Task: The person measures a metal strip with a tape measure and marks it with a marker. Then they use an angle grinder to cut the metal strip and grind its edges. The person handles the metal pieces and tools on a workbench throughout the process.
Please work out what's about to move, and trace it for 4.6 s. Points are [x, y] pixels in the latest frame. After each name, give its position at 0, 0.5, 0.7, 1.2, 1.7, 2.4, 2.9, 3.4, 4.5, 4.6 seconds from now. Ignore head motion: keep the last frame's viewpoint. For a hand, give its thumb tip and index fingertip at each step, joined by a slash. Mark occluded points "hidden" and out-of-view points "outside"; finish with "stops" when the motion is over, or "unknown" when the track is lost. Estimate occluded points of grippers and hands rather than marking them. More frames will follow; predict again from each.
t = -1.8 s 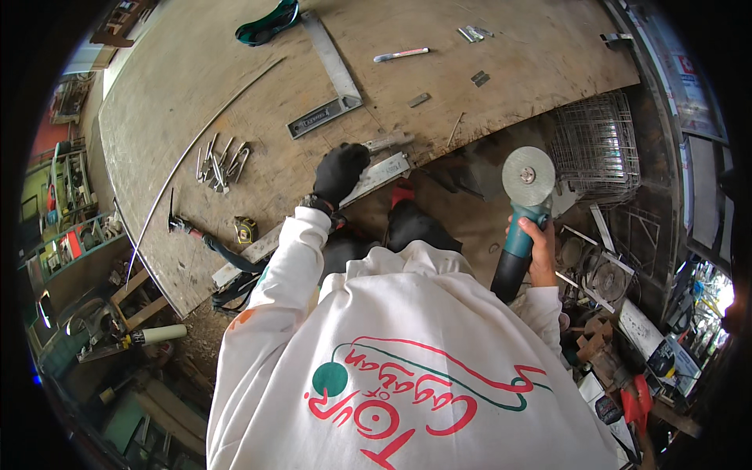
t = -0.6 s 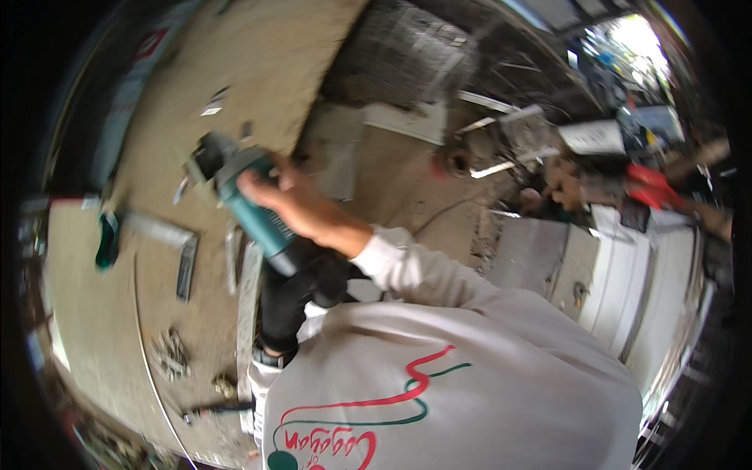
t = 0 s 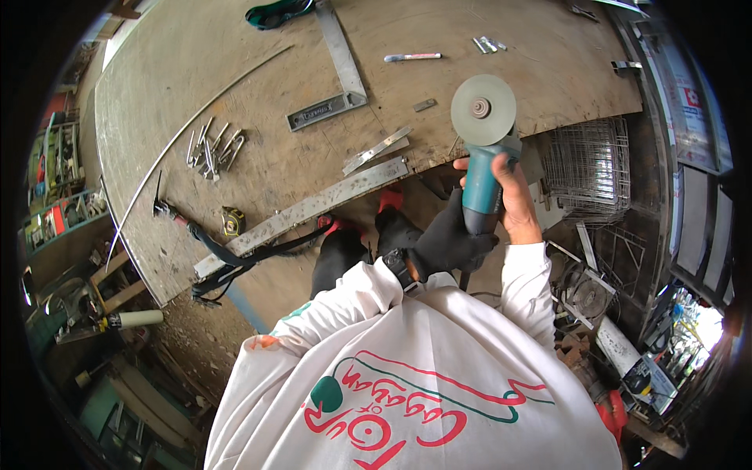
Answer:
teal angle grinder: [483, 174] [498, 195] [484, 199] [464, 191] [460, 188] [458, 189] [457, 175] stops
flat metal strip: [376, 150] [391, 139] stops
left hand: [492, 241]/[481, 197] [384, 154]/[386, 144] [390, 153]/[391, 143] stops
right hand: [500, 151]/[474, 144] [479, 187]/[497, 161] [466, 194]/[484, 163] [445, 188]/[463, 156] [441, 186]/[459, 153] [439, 186]/[458, 154] [436, 174]/[453, 152] [434, 181]/[455, 156] stops

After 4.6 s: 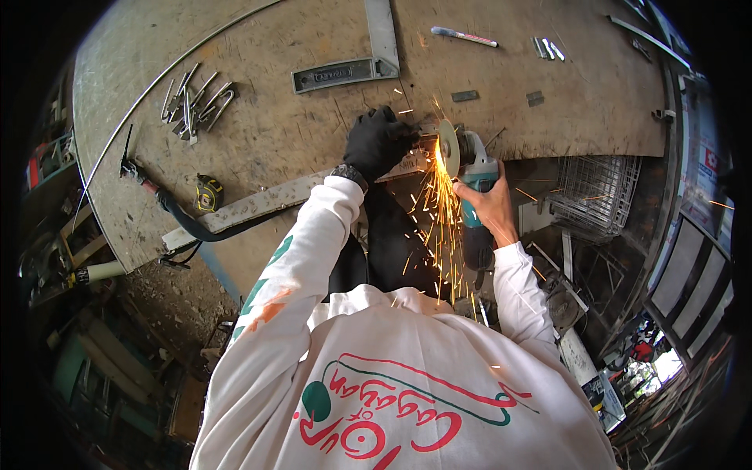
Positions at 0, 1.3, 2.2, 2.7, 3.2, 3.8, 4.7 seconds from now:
teal angle grinder: [476, 188] [478, 187] [469, 191] [472, 201] [481, 220] [477, 214] [468, 193]
flat metal strip: [423, 129] [426, 130] [420, 130] [420, 129] [412, 131] [421, 137] [413, 142]
left hand: [414, 142]/[412, 134] [414, 143]/[413, 136] [408, 139]/[406, 133] [408, 141]/[408, 131] [399, 145]/[404, 133] [405, 138]/[412, 129] [405, 147]/[401, 141]
right hand: [455, 186]/[479, 163] [456, 177]/[479, 155] [450, 182]/[476, 155] [453, 199]/[478, 169] [466, 216]/[491, 188] [460, 211]/[492, 180] [458, 200]/[493, 159]

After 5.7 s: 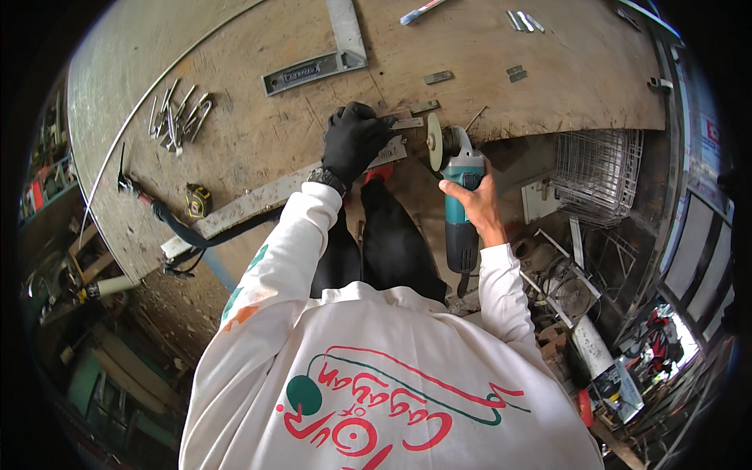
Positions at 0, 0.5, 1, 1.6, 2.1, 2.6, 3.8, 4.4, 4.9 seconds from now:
teal angle grinder: [462, 190] [461, 179] [467, 197] [462, 167] [470, 192] [464, 185] [505, 223] [539, 233] [559, 197]
left hand: [391, 133]/[387, 127] [395, 131]/[394, 126] [390, 132]/[387, 126] [387, 131]/[380, 129] [384, 125]/[382, 115] [378, 132]/[382, 121] [369, 123]/[365, 99] [417, 104]/[405, 98] [450, 89]/[440, 70]
right hand: [442, 183]/[464, 156] [444, 175]/[467, 147] [447, 191]/[477, 159] [453, 180]/[479, 130] [457, 204]/[488, 155] [448, 195]/[485, 151] [483, 218]/[502, 194] [541, 221]/[520, 205] [573, 194]/[535, 172]

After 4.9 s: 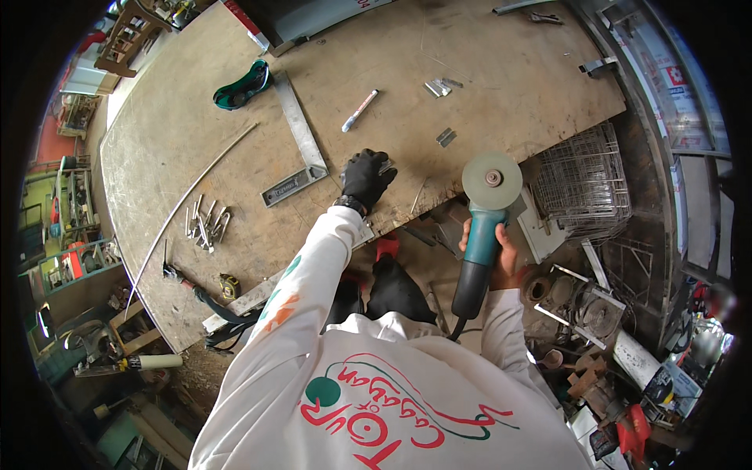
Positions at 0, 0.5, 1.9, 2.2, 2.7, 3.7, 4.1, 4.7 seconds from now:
teal angle grinder: [483, 233] [486, 166] [498, 122] [498, 122] [498, 122] [498, 122] [503, 123] [509, 200]
small rectangular metal piece: [387, 167] [384, 166] [383, 229] [370, 235] [351, 246] [364, 229] hidden hidden
left hand: [399, 172]/[389, 158] [492, 223]/[477, 207] [373, 230]/[379, 227] [357, 236]/[361, 234] [338, 246]/[344, 227] [358, 234]/[359, 229] [346, 252]/[349, 245] [396, 226]/[397, 220]
right hand: [507, 225]/[474, 218] [470, 168]/[473, 170] [375, 238]/[389, 232] [365, 247]/[374, 238] [347, 263]/[353, 251] [471, 182]/[471, 186] [487, 133]/[522, 132] [499, 201]/[504, 190]

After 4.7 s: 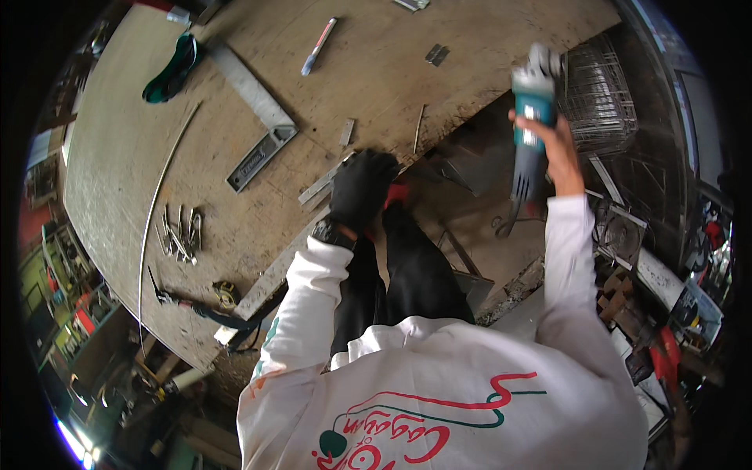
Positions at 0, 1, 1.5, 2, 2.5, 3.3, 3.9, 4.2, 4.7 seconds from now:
teal angle grinder: [533, 120] [549, 206] [529, 206] [536, 218] [538, 210] [525, 207] [503, 196] [502, 193] [501, 189]
small rectangular metal piece: hidden [430, 88] [494, 125] [489, 131] [485, 137] stops
left hand: [394, 173]/[394, 166] [421, 85]/[418, 69] [477, 123]/[477, 117] [478, 179]/[484, 159] [494, 245]/[499, 259] [473, 134]/[488, 127] [478, 132]/[485, 121] [494, 124]/[497, 113] [475, 135]/[487, 122]
right hand: [519, 121]/[519, 108] [523, 214]/[529, 197] [507, 213]/[515, 203] [512, 223]/[521, 216] [557, 223]/[520, 195] [508, 199]/[520, 194] [506, 184]/[490, 182] [505, 185]/[489, 183] [506, 182]/[483, 185]

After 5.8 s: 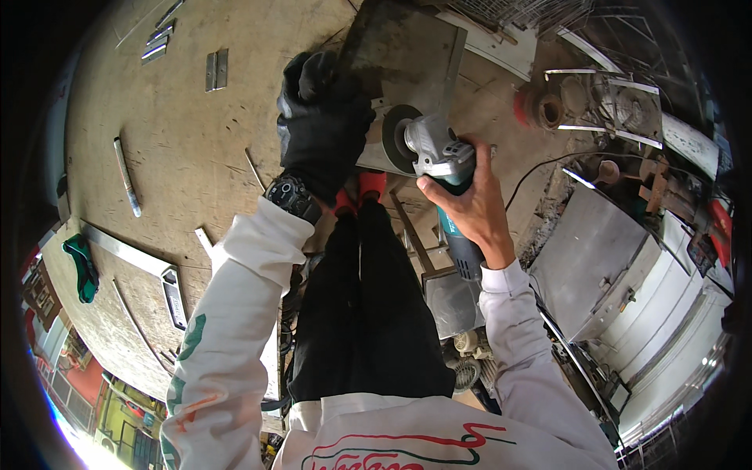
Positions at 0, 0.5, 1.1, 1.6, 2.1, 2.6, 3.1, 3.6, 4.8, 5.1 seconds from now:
teal angle grinder: [451, 182] [450, 177] [462, 189] [457, 138] [451, 131] [474, 178] [470, 193] [467, 195] [446, 201] [453, 212]
small rectangular metal piece: [376, 105] [377, 102] [382, 121] [385, 112] [385, 111] [386, 114] [386, 117] [385, 122] hidden hidden
left hand: [360, 115]/[364, 97] [360, 109]/[363, 97] [353, 119]/[368, 99] [355, 106]/[372, 89] [355, 113]/[375, 86] [373, 123]/[404, 119] [374, 121]/[374, 101] [371, 131]/[376, 109] [359, 151]/[384, 131] [362, 148]/[382, 131]
right hand: [419, 181]/[458, 140] [421, 183]/[461, 138] [436, 179]/[462, 140] [427, 148]/[477, 104] [424, 141]/[472, 98] [447, 178]/[497, 147] [443, 193]/[492, 164] [439, 199]/[484, 158] [422, 212]/[459, 165] [431, 218]/[461, 169]

